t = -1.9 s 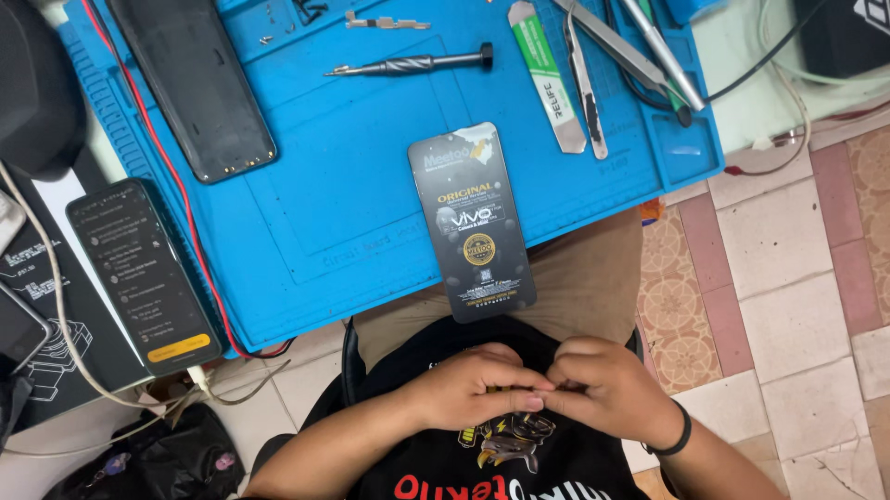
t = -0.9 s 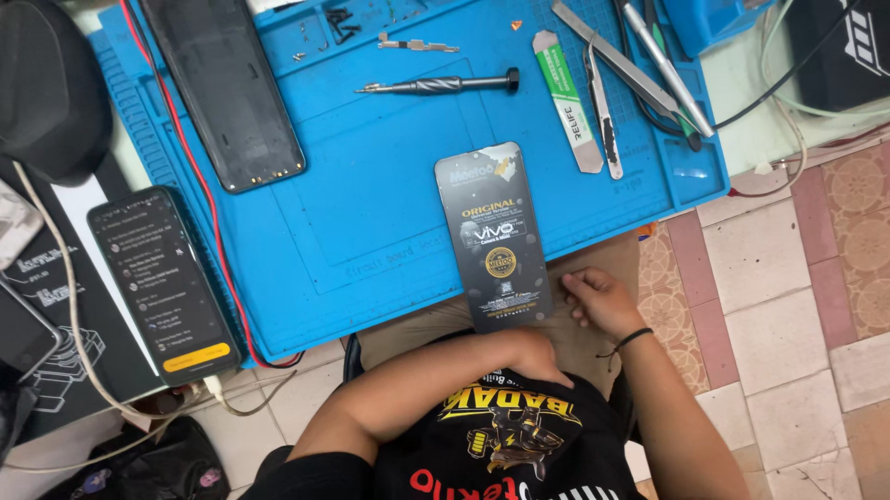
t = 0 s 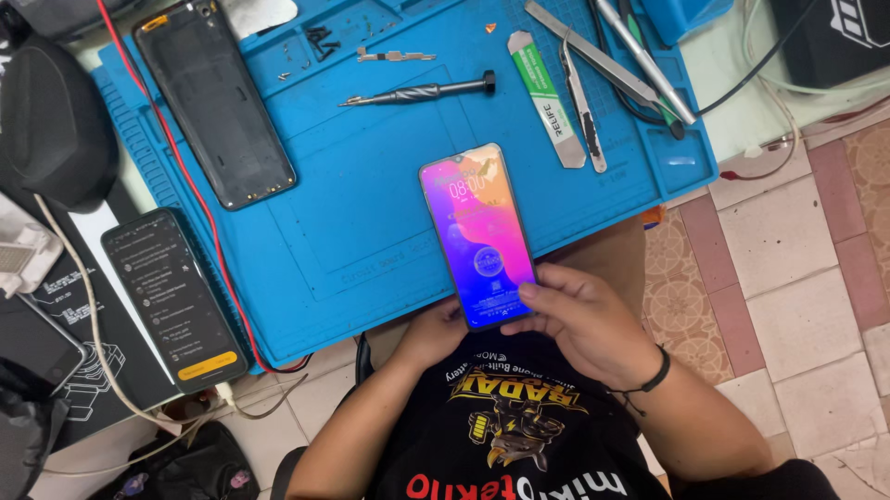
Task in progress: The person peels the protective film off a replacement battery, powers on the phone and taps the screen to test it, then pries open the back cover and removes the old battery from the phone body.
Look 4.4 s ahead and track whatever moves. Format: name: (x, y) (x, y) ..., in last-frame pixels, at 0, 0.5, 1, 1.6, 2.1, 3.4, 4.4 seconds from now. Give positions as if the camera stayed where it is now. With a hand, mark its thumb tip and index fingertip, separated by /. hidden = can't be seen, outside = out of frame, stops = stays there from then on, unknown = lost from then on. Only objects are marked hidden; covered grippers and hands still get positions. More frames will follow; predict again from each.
smartphone with printed screen film: (480, 236) (493, 273) (414, 240) (401, 233) (386, 225) (386, 214) (381, 213)
left hand: (487, 309)/(493, 297) (431, 351)/(490, 333) (341, 257)/(459, 248) (280, 241)/(419, 214) (263, 250)/(414, 218) (263, 255)/(413, 222) (265, 252)/(411, 225)
right hand: (531, 286)/(503, 280) (538, 340)/(520, 321) (472, 335)/(472, 306) (409, 325)/(410, 207) (481, 216)/(472, 197) (401, 417)/(405, 352) (451, 381)/(470, 324)

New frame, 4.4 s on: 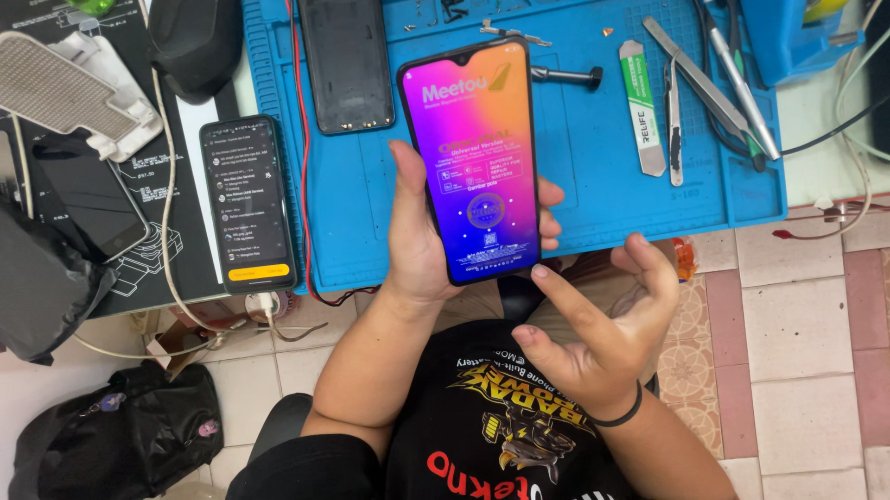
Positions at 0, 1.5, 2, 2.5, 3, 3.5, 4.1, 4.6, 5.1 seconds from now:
smartphone with printed screen film: (473, 162) (484, 165) (483, 168) (478, 168) (473, 170) (480, 172) (489, 180) (500, 185) (503, 189)
left hand: (387, 149)/(523, 161) (396, 150)/(533, 151) (393, 155)/(532, 156) (388, 154)/(527, 156) (385, 160)/(521, 157) (394, 161)/(529, 160) (402, 164)/(535, 166) (413, 165)/(548, 171) (417, 168)/(548, 171)
right hand: (512, 323)/(545, 272) (522, 324)/(551, 277) (492, 328)/(527, 260) (461, 333)/(491, 267) (496, 318)/(533, 255) (466, 316)/(506, 254) (487, 302)/(537, 237) (472, 303)/(519, 233) (447, 317)/(482, 245)

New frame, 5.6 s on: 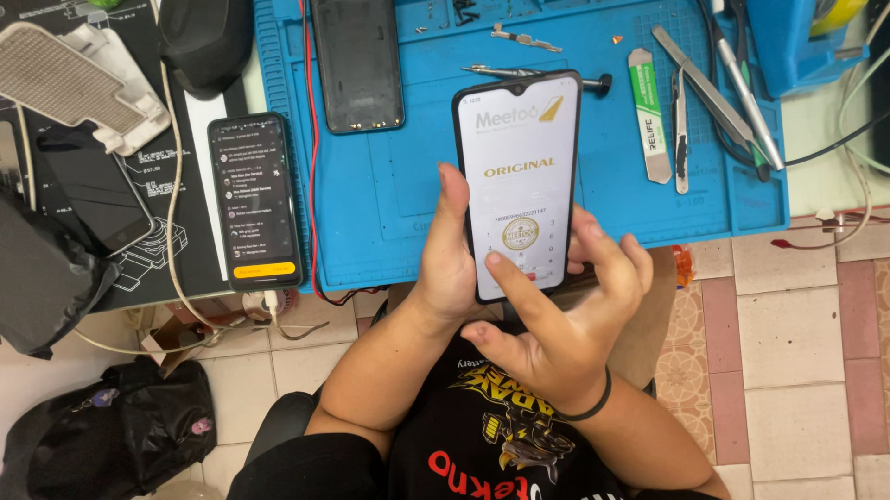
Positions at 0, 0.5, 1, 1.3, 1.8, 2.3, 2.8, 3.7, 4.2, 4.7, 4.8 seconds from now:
smartphone with printed screen film: (517, 187) (510, 179) (503, 180) (500, 179) (496, 180) (499, 182) (510, 183) (512, 185) (508, 184) (501, 180) (499, 180)
left hand: (433, 166)/(559, 179) (427, 161)/(557, 162) (419, 163)/(551, 168) (415, 166)/(550, 170) (410, 165)/(545, 166) (414, 165)/(547, 165) (426, 165)/(560, 158) (427, 167)/(559, 175) (423, 165)/(556, 169) (415, 167)/(553, 174) (414, 166)/(551, 170)
right hand: (464, 332)/(497, 259) (471, 327)/(505, 262) (474, 330)/(504, 272) (489, 324)/(519, 267) (504, 306)/(543, 255) (508, 298)/(550, 245) (494, 290)/(536, 235) (486, 291)/(536, 229) (455, 302)/(491, 237) (476, 304)/(518, 245) (479, 306)/(520, 251)

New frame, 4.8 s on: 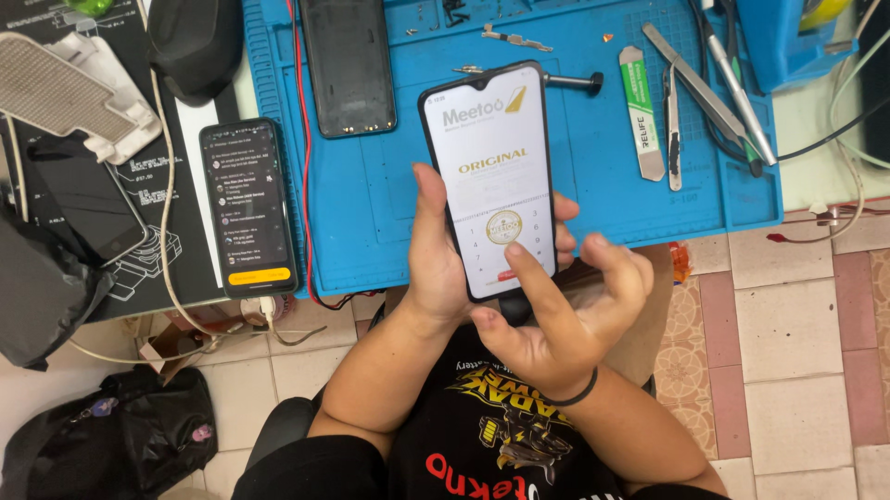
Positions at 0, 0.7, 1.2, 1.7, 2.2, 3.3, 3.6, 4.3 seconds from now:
smartphone with printed screen film: (491, 182) (497, 181) (493, 177) (485, 174) (489, 180) (505, 196) (503, 195) (494, 192)
left hand: (405, 170)/(543, 171) (413, 167)/(545, 165) (409, 164)/(545, 163) (402, 164)/(539, 164) (406, 169)/(542, 169) (422, 187)/(557, 187) (421, 187)/(556, 184) (411, 190)/(542, 181)
right hand: (473, 309)/(513, 252) (467, 316)/(497, 264) (484, 302)/(515, 256) (489, 318)/(523, 262) (492, 307)/(544, 245) (472, 315)/(520, 243) (465, 310)/(515, 231) (478, 314)/(536, 221)

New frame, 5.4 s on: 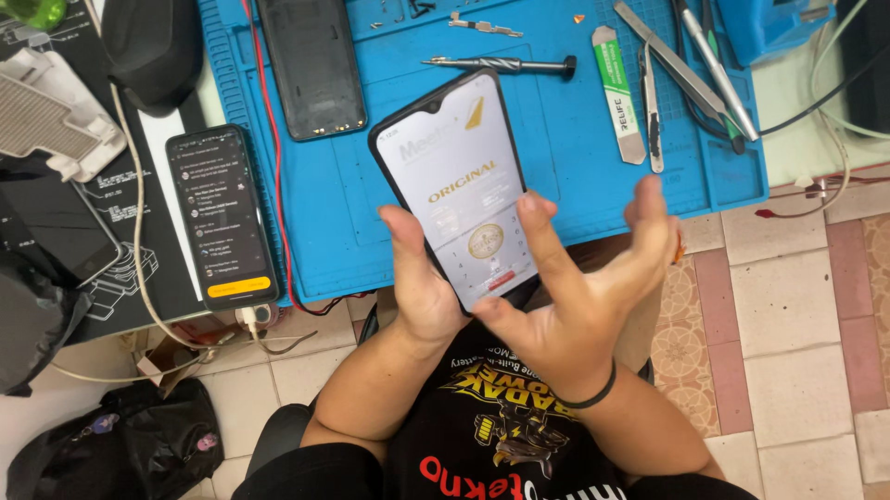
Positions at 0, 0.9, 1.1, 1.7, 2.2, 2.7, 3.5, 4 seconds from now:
smartphone with printed screen film: (458, 192) (418, 181) (412, 181) (412, 185) (416, 185) (400, 181) (419, 193) (447, 207)
left hand: (370, 213)/(518, 186) (324, 206)/(472, 164) (319, 207)/(468, 164) (316, 208)/(462, 165) (321, 212)/(469, 169) (307, 204)/(451, 161) (322, 213)/(470, 172) (350, 217)/(502, 185)
right hand: (449, 326)/(503, 224) (462, 354)/(505, 265) (462, 355)/(502, 269) (447, 369)/(486, 281) (439, 365)/(475, 267) (443, 371)/(480, 273) (432, 369)/(461, 260) (417, 366)/(453, 228)

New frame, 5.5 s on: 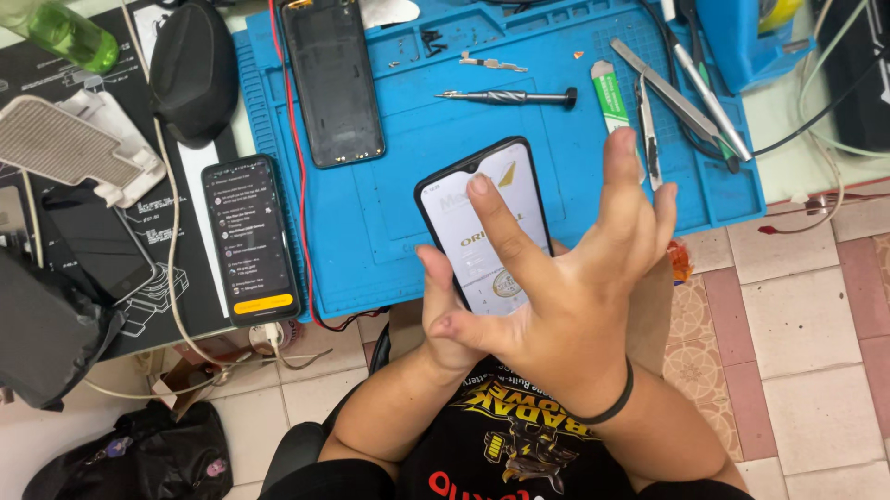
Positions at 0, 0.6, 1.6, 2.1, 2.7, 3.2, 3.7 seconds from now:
smartphone with printed screen film: (485, 233) (443, 221) (417, 213) (414, 214) (415, 217) (409, 221) (419, 220)
left hand: (412, 251)/(502, 188) (354, 242)/(493, 200) (324, 245)/(466, 188) stops
right hand: (446, 310)/(500, 168) (447, 365)/(488, 247) (461, 395)/(500, 297) (462, 391)/(500, 295) (451, 397)/(481, 292) (473, 395)/(510, 299) (465, 389)/(500, 285)

